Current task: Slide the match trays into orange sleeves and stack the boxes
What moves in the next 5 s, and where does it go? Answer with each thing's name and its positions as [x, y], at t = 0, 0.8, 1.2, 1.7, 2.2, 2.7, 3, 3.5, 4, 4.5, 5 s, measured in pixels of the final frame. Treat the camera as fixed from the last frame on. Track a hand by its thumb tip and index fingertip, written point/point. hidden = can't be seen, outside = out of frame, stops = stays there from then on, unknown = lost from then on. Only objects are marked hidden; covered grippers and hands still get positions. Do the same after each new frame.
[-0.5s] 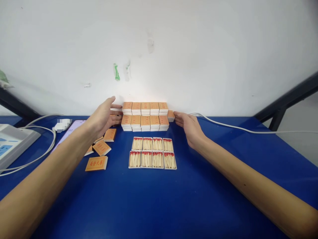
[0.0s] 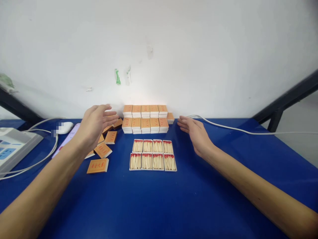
orange matchbox sleeve: [98, 166] [98, 166] [98, 166] [122, 188] [158, 221] [156, 203] [155, 195] [148, 167] [151, 168] [152, 169] [154, 174]
tray of red-tipped matches: [170, 163] [170, 163] [170, 163] [170, 163] [170, 162] [174, 164] [177, 169] [175, 168] [175, 166] [172, 171] [172, 175]
left hand: [111, 106]/[113, 108] [122, 146]/[114, 146] [97, 170]/[103, 154] unknown
right hand: [180, 117]/[178, 116] [184, 148]/[176, 140] [182, 149]/[173, 141] [177, 156]/[182, 162] [175, 161]/[181, 169] [178, 160]/[183, 167] [179, 160]/[180, 165] [179, 175]/[180, 168] [179, 173]/[178, 163] [178, 178]/[174, 166] [175, 184]/[172, 169]

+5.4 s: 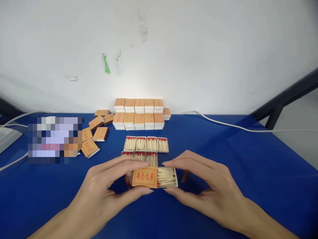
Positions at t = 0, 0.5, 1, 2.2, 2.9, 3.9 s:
orange matchbox sleeve: [145, 177] [145, 177] [144, 177] [145, 182] [148, 185] [157, 206]
tray of red-tipped matches: [166, 178] [166, 177] [166, 178] [167, 181] [165, 184] hidden
left hand: [149, 185]/[151, 165] [150, 186]/[151, 167] [150, 189]/[150, 167] [151, 198]/[152, 169] [156, 200]/[153, 172] [160, 210]/[160, 176]
right hand: [169, 185]/[164, 165] [173, 184]/[163, 174] [177, 183]/[164, 184] [175, 193]/[167, 178] [172, 199]/[170, 177] [161, 228]/[153, 192]

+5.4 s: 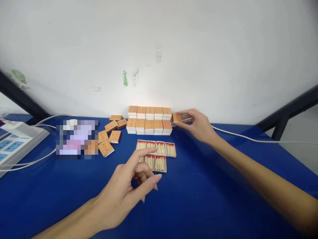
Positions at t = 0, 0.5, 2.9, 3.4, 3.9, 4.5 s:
orange matchbox sleeve: [106, 148] [106, 148] hidden [154, 215] [156, 197] [150, 173]
tray of red-tipped matches: [170, 149] [170, 149] [176, 151] [179, 150] [180, 151] [171, 174]
left hand: [158, 175]/[157, 153] [144, 164]/[139, 168] unknown
right hand: [174, 122]/[177, 114] [173, 121]/[176, 116] [177, 158]/[171, 150] [180, 155]/[175, 144] [183, 155]/[179, 145] [179, 181]/[171, 167]

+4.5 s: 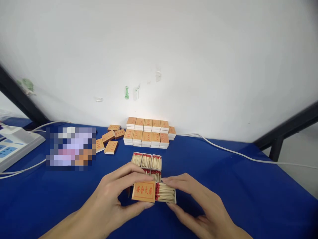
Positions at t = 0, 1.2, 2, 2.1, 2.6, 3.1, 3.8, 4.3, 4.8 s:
orange matchbox sleeve: [144, 191] [146, 195] [149, 192] [149, 194] [148, 194] [149, 196] [152, 203] [158, 222] outside
tray of red-tipped matches: [165, 193] [168, 200] [170, 199] [170, 200] [169, 201] [170, 203] [170, 209] [174, 232] hidden
left hand: [149, 198]/[157, 181] [154, 211]/[156, 188] [153, 205]/[155, 181] [152, 206]/[154, 181] [149, 203]/[156, 184] [152, 205]/[156, 184] [154, 215]/[160, 191] outside/[157, 203] outside/[160, 182]
right hand: [174, 202]/[166, 186] [174, 216]/[175, 196] [174, 218]/[176, 196] [174, 220]/[177, 197] [174, 218]/[173, 197] [175, 220]/[172, 198] [175, 226]/[168, 198] outside/[165, 209] outside/[152, 218]

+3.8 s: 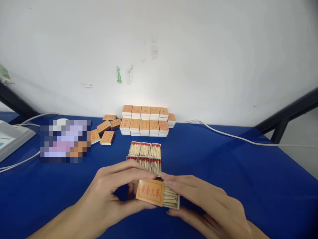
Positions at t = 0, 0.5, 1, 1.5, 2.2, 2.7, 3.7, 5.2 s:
orange matchbox sleeve: [150, 192] [157, 209] [163, 230] [165, 229] [175, 199] [178, 113] [172, 117] [172, 116]
tray of red-tipped matches: [170, 197] [174, 219] hidden hidden hidden hidden hidden hidden
orange matchbox sleeve: [107, 137] [107, 137] [107, 137] [107, 137] [107, 137] [107, 137] [107, 137] [138, 162]
left hand: [153, 203]/[159, 180] outside/[155, 191] outside/[158, 170] outside/[163, 176] [160, 211]/[155, 159] [153, 195]/[148, 157] [132, 152]/[129, 142] [139, 166]/[137, 154]
right hand: [174, 212]/[167, 186] outside/[164, 198] outside/[150, 208] outside/[152, 212] [169, 221]/[171, 179] [174, 117]/[179, 109] [171, 120]/[173, 115] [163, 182]/[160, 176]

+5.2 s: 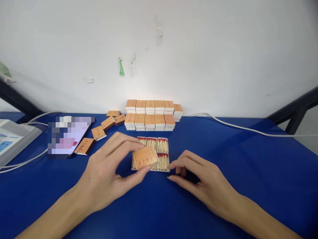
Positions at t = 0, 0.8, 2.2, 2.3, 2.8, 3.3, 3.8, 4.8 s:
orange matchbox sleeve: [146, 157] [150, 163] [152, 169] [152, 169] [153, 171] [154, 173] [155, 172] [157, 176]
tray of red-tipped matches: [163, 162] [165, 168] [172, 174] [173, 174] [176, 172] [177, 173] [178, 171] [177, 178]
left hand: [147, 161]/[145, 149] [149, 168]/[154, 157] [151, 173]/[156, 159] [151, 173]/[156, 159] [152, 175]/[157, 161] [153, 179]/[159, 163] [153, 179]/[159, 161] [154, 183]/[160, 164]
right hand: [172, 176]/[168, 171] [175, 177]/[169, 176] [175, 179]/[170, 168] [176, 178]/[171, 169] [180, 179]/[176, 167] [180, 181]/[176, 167] [180, 177]/[176, 164] [180, 182]/[175, 169]

